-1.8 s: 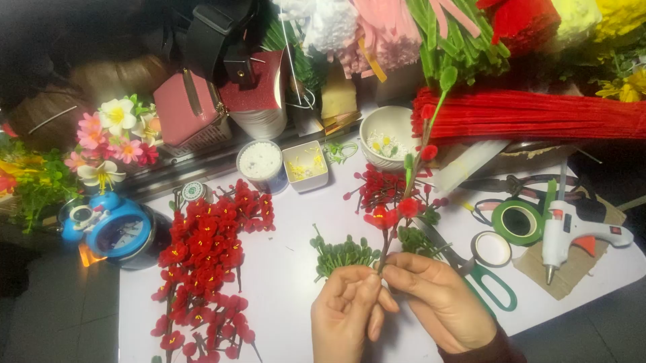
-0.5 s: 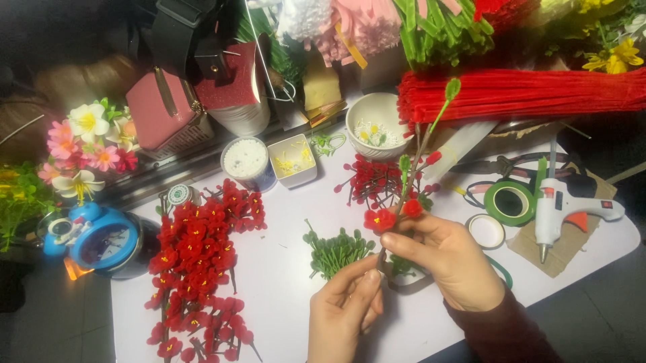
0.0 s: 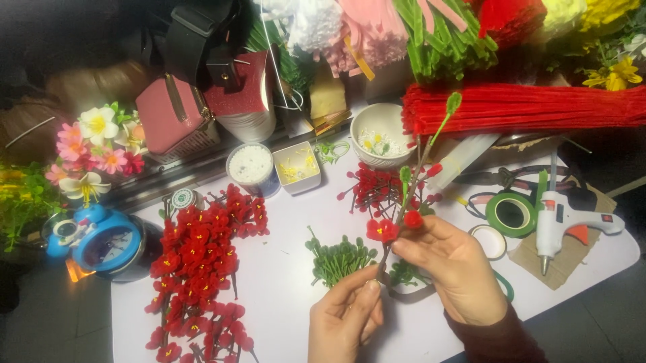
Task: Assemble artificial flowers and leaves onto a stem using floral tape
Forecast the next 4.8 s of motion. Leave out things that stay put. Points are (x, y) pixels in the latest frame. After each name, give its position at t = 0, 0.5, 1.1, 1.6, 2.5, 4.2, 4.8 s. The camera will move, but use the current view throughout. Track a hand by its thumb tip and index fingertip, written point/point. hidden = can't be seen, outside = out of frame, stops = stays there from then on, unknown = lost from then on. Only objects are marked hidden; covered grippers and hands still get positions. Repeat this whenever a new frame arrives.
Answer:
artificial blossom branch with brown stem: (404, 209) (403, 222) (406, 222) (376, 218) (321, 227) (262, 225) (424, 245)
roll of brown floral tape: (488, 242) (488, 242) (488, 242) (488, 242) (488, 242) hidden (514, 241)
left hand: (373, 289)/(379, 268) (375, 294)/(381, 275) (376, 293)/(380, 276) (354, 290)/(360, 271) (305, 292)/(313, 270) (262, 332)/(262, 304) (353, 354)/(361, 329)
right hand: (398, 250)/(398, 227) (389, 262)/(398, 227) (387, 267)/(406, 236) (392, 254)/(390, 236) (380, 228)/(382, 258) unknown

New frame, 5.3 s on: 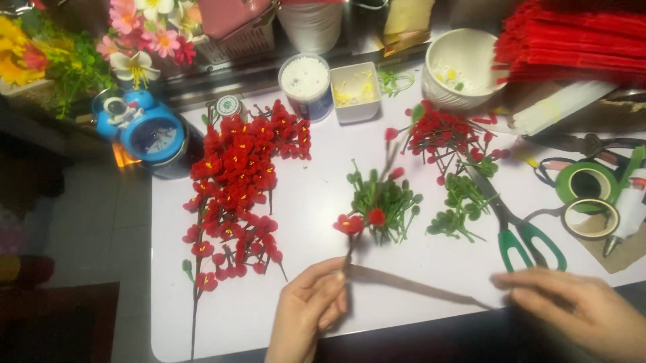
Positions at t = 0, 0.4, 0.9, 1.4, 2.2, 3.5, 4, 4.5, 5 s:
artificial blossom branch with brown stem: (373, 200) (405, 204) (375, 187) (379, 177) (371, 176) (356, 156) (373, 157) (374, 157) (384, 155)
red blossom with yellow center: hidden hidden hidden hidden (290, 157) (387, 175) (403, 181) (399, 181) (417, 211)
left hand: (340, 281)/(349, 261) (357, 287)/(368, 270) (339, 271)/(348, 253) (343, 265)/(353, 249) (343, 256)/(353, 239) (336, 232)/(344, 213) (348, 228)/(351, 222) (353, 236)/(351, 230) (364, 236)/(362, 229)
right hand: (517, 297)/(493, 285) (304, 235)/(298, 230) (269, 218)/(265, 213) (270, 208)/(263, 189) (289, 149)/(288, 136) (368, 202)/(362, 191) (379, 208)/(382, 195) (382, 206)/(383, 193) (372, 223)/(372, 214)

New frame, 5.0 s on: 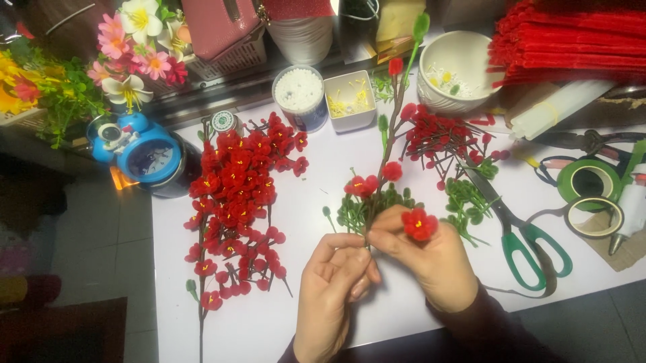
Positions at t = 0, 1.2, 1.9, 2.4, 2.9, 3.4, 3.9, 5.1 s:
artificial blossom branch with brown stem: (383, 169) (418, 174) (425, 164) (435, 170) (434, 162) (444, 156) (442, 157) (434, 159)
red blossom with yellow center: (419, 225) (439, 236) (445, 237) (456, 242) (452, 247) (458, 246) (452, 240) (432, 201)
left hand: (366, 254)/(364, 246) (379, 264)/(389, 275) (385, 260)/(392, 272) (401, 265)/(389, 269) (395, 263)/(406, 281) (398, 263)/(402, 277) (398, 257)/(395, 220) (394, 251)/(396, 239)
right hand: (374, 239)/(374, 229) (398, 248)/(398, 250) (404, 244)/(402, 243) (407, 246)/(409, 255) (410, 254)/(411, 264) (413, 251)/(414, 256) (410, 247)/(409, 248) (417, 222)/(416, 205)

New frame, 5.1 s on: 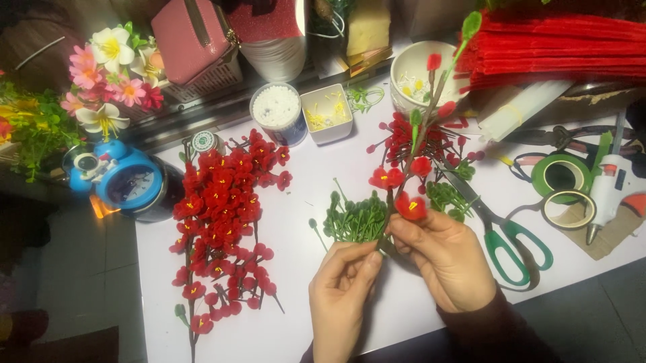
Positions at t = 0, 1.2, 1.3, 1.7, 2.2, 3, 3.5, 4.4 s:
artificial blossom branch with brown stem: (409, 166) (393, 166) (396, 166) (396, 167) (425, 158) (459, 153) (495, 159) (487, 152)
red blossom with yellow center: (411, 207) (391, 211) (393, 212) (391, 214) (400, 199) (442, 178) (459, 224) (449, 183)
left hand: (376, 259)/(378, 248) (367, 256)/(370, 256) (367, 255)/(370, 256) (367, 258)/(371, 261) (383, 257)/(380, 242) (398, 261)/(403, 263) (412, 266)/(411, 292) (423, 262)/(421, 256)
right hand: (398, 228)/(397, 212) (380, 250)/(379, 232) (381, 253)/(382, 235) (381, 252)/(376, 241) (389, 240)/(385, 228) (411, 252)/(409, 247) (427, 264)/(417, 254) (433, 242)/(429, 232)

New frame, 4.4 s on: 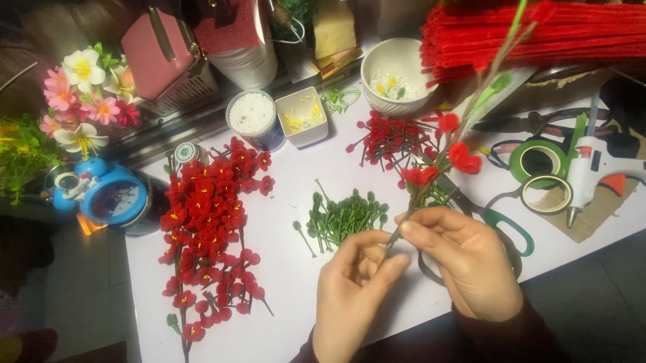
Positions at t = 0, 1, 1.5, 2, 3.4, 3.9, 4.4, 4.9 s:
artificial blossom branch with brown stem: (452, 143) (451, 131) (461, 140) (468, 135) (443, 133) (427, 140) (394, 141) (389, 145)
red blossom with yellow center: (419, 175) (439, 139) (430, 172) (477, 150) (406, 179) (397, 184) (372, 179) (360, 194)
left hand: (396, 255)/(395, 250) (389, 263)/(390, 274) (391, 259)/(385, 267) (396, 263)/(393, 263) (375, 262)/(384, 271) (374, 260)/(379, 285) (360, 254)/(364, 232) (338, 270)/(346, 252)
right hand: (408, 234)/(404, 225) (408, 244)/(404, 239) (406, 244)/(409, 241) (408, 244)/(409, 240) (382, 251)/(380, 241) (388, 260)/(386, 255) (375, 251)/(375, 244) (330, 210)/(326, 209)

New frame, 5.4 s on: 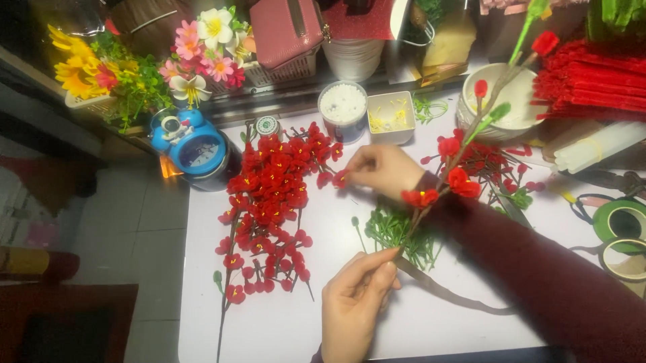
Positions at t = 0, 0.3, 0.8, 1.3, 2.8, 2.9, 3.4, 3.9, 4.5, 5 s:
artificial blossom branch with brown stem: (459, 153) (476, 153) (424, 163) (447, 157) (446, 167) (444, 168) (444, 166) (450, 165) (469, 164) (461, 162)
red blossom with yellow center: (420, 198) (437, 192) (428, 165) (433, 185) (431, 205) (429, 204) (430, 201) (435, 201) (443, 196) (437, 195)
red blossom with yellow center: (341, 178) (427, 175) (469, 252) (482, 249) (475, 242) (474, 245) (478, 243) (493, 244) (479, 216) (465, 245)
left hand: (391, 269)/(399, 252) (403, 262)/(411, 245) (423, 255)/(421, 241) (439, 267)/(432, 274) (449, 273)/(451, 272) (449, 272)/(450, 274) (444, 268)/(448, 267) (439, 261)/(445, 252) (429, 255)/(426, 254) (419, 251)/(427, 249)
right hand: (346, 177)/(348, 177) (433, 182)/(398, 171) (472, 247)/(472, 246) (448, 257)/(446, 253) (455, 264)/(450, 243) (455, 269)/(444, 246) (447, 259)/(463, 254) (466, 255)/(461, 243) (460, 233)/(462, 220) (454, 265)/(430, 233)

